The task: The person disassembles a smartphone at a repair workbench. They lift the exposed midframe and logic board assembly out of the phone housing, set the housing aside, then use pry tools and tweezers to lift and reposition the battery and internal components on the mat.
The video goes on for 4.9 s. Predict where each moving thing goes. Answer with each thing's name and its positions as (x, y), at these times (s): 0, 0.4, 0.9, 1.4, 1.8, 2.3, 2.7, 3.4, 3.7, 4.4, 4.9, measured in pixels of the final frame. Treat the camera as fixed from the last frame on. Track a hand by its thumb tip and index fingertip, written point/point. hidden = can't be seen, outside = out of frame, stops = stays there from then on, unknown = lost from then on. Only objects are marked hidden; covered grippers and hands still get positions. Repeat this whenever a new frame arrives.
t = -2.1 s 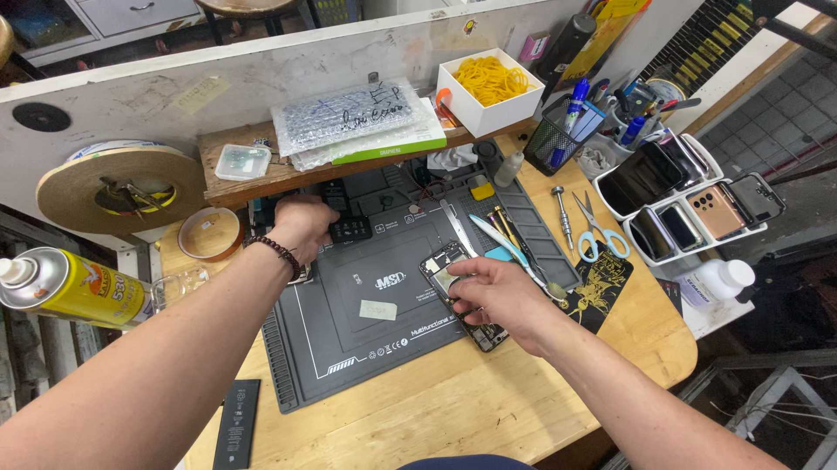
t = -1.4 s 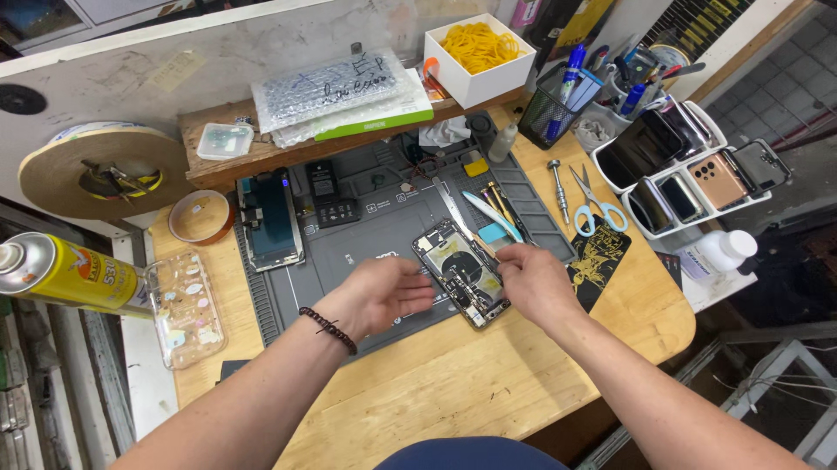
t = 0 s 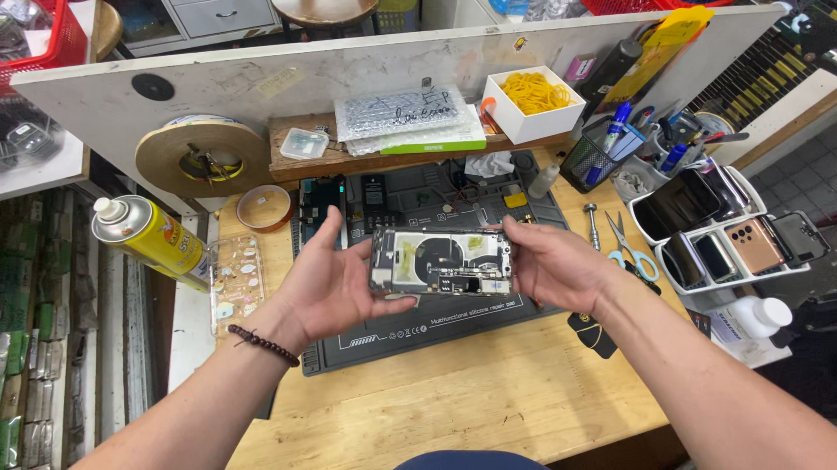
opened gold smartphone housing: (441, 262) (447, 243) (453, 244) (448, 249) (445, 252) (442, 249) (440, 248) (446, 242) (449, 247) stops
left hand: (338, 207)/(406, 233) (386, 239)/(426, 241) (416, 252)/(449, 253) (420, 252)/(435, 244) (417, 251)/(432, 241) (412, 249)/(432, 243) (407, 248)/(430, 241) (410, 240)/(433, 231) (414, 242)/(435, 232) (415, 243)/(434, 235) (416, 248)/(430, 239)
right hand: (508, 216)/(475, 234) (506, 232)/(480, 233) (486, 263)/(468, 243) stops

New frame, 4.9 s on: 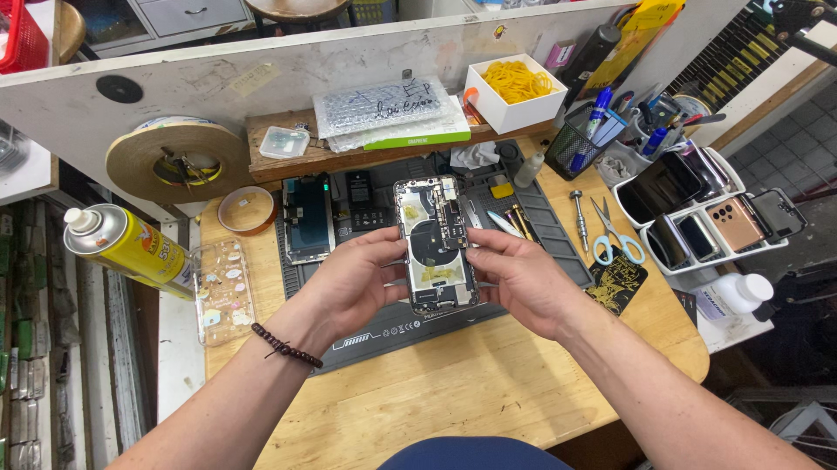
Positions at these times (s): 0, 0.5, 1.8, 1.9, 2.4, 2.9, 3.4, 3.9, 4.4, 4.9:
opened gold smartphone housing: (435, 244) (435, 244) (431, 245) (430, 246) (431, 247) (431, 247) (442, 229) (459, 228) (506, 199) (500, 191)
left hand: (404, 243)/(419, 233) (410, 246)/(423, 234) (416, 263)/(414, 232) (417, 264)/(411, 230) (414, 255)/(420, 242) (416, 262)/(422, 242) (439, 236)/(443, 216) (467, 235)/(451, 204) (483, 268)/(496, 232) (495, 276)/(512, 242)
right hand: (471, 250)/(454, 236) (471, 251)/(453, 237) (468, 253)/(452, 239) (468, 254)/(452, 239) (467, 255)/(451, 242) (469, 256)/(454, 241) (439, 256)/(430, 243) (471, 251)/(426, 234) (554, 206)/(462, 191) (558, 193)/(447, 196)

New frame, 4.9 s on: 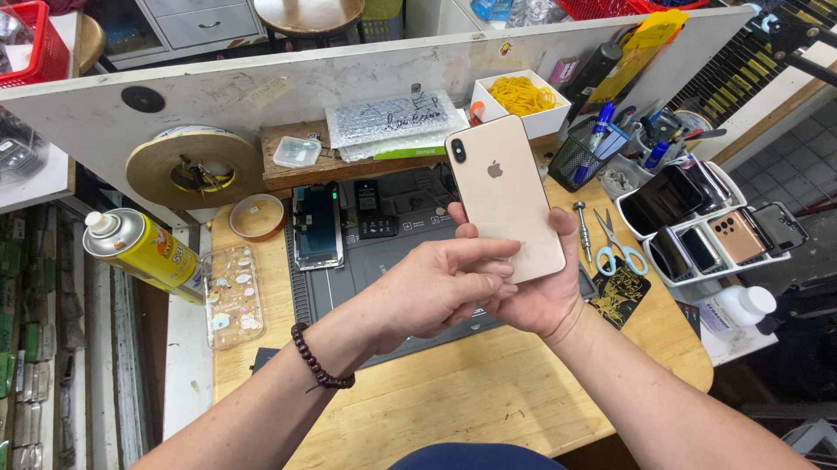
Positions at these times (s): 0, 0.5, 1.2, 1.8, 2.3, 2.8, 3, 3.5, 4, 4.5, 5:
opened gold smartphone housing: (505, 201) (506, 203) (496, 216) (497, 218) (500, 218) (500, 220) (496, 217) (460, 220) (450, 218) (446, 228) (446, 233)
left hand: (499, 283)/(516, 251) (499, 287)/(517, 257) (479, 295)/(485, 292) (474, 297)/(481, 293) (478, 292)/(487, 292) (480, 295)/(486, 293) (470, 296)/(483, 290) (440, 209)/(455, 206) (428, 209)/(449, 204) (407, 216)/(428, 216) (414, 225)/(433, 225)
right hand: (561, 204)/(453, 205) (562, 208)/(458, 205) (541, 213)/(447, 214) (541, 230)/(449, 217) (543, 235)/(450, 218) (544, 234)/(451, 221) (538, 230)/(450, 221) (457, 251)/(445, 217) (440, 256)/(458, 208) (486, 223)/(470, 213) (482, 212)/(471, 207)

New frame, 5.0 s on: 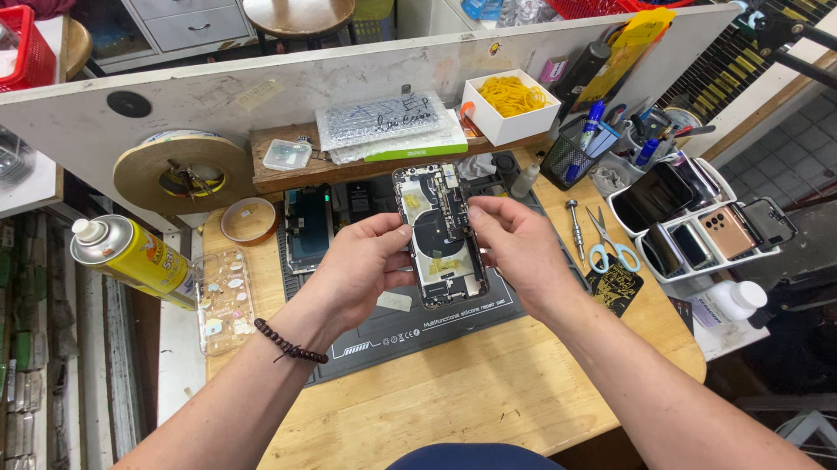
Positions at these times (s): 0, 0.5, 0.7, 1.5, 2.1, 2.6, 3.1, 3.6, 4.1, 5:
opened gold smartphone housing: (439, 234) (443, 249) (444, 254) (440, 256) (440, 256) (434, 267) (420, 271) (415, 272) (424, 272) (429, 276)
left hand: (407, 226)/(426, 226) (410, 240)/(427, 239) (412, 245)/(427, 245) (409, 248)/(423, 245) (410, 252)/(423, 250) (405, 264)/(415, 261) (392, 272)/(400, 266) (387, 273)/(396, 267) (394, 266)/(405, 265) (399, 270)/(414, 264)
right hand: (475, 211)/(463, 207) (475, 205)/(462, 205) (477, 212)/(465, 211) (480, 225)/(467, 221) (474, 239)/(464, 230) (460, 255)/(453, 248) (445, 266)/(437, 259) (439, 265)/(431, 263) (450, 267)/(442, 264) (455, 272)/(445, 267)

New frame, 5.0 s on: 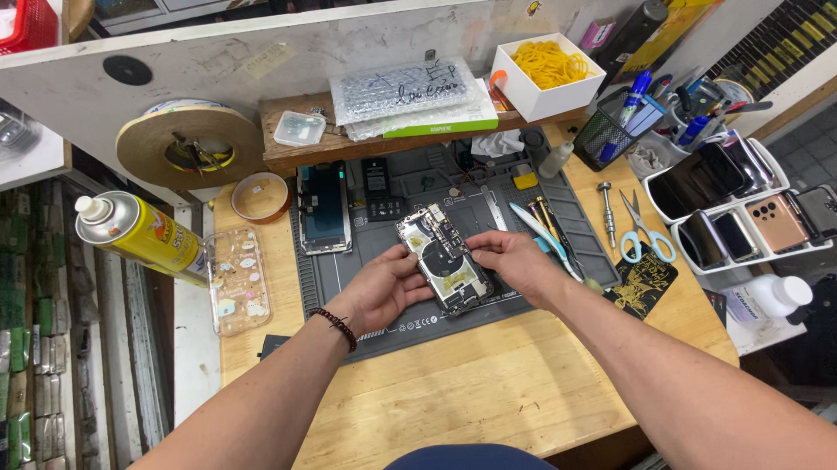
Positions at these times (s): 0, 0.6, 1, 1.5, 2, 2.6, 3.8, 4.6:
left hand: (415, 252)/(431, 246) (413, 245)/(432, 247) (413, 247)/(432, 249) (418, 247)/(435, 249) (426, 248)/(441, 253) stops
right hand: (473, 256)/(463, 249) (474, 254)/(465, 247) (473, 255)/(464, 251) (477, 236)/(475, 228) (448, 222)/(449, 217) stops

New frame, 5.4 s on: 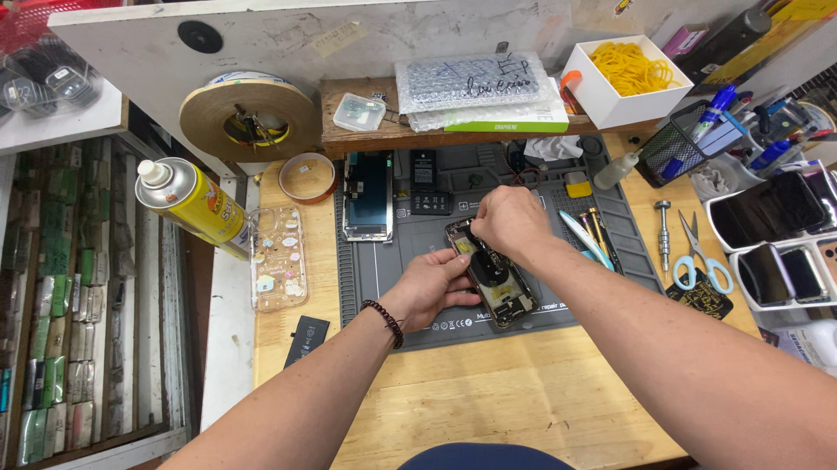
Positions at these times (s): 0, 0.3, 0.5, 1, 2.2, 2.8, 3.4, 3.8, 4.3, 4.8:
right hand: (480, 225)/(480, 219) (523, 206)/(522, 199) (577, 220)/(577, 215) (546, 240)/(548, 235) (520, 257)/(518, 253) (516, 259)/(512, 255) (501, 252)/(503, 236) (506, 258)/(507, 244) (495, 252)/(492, 229) (493, 249)/(499, 220)

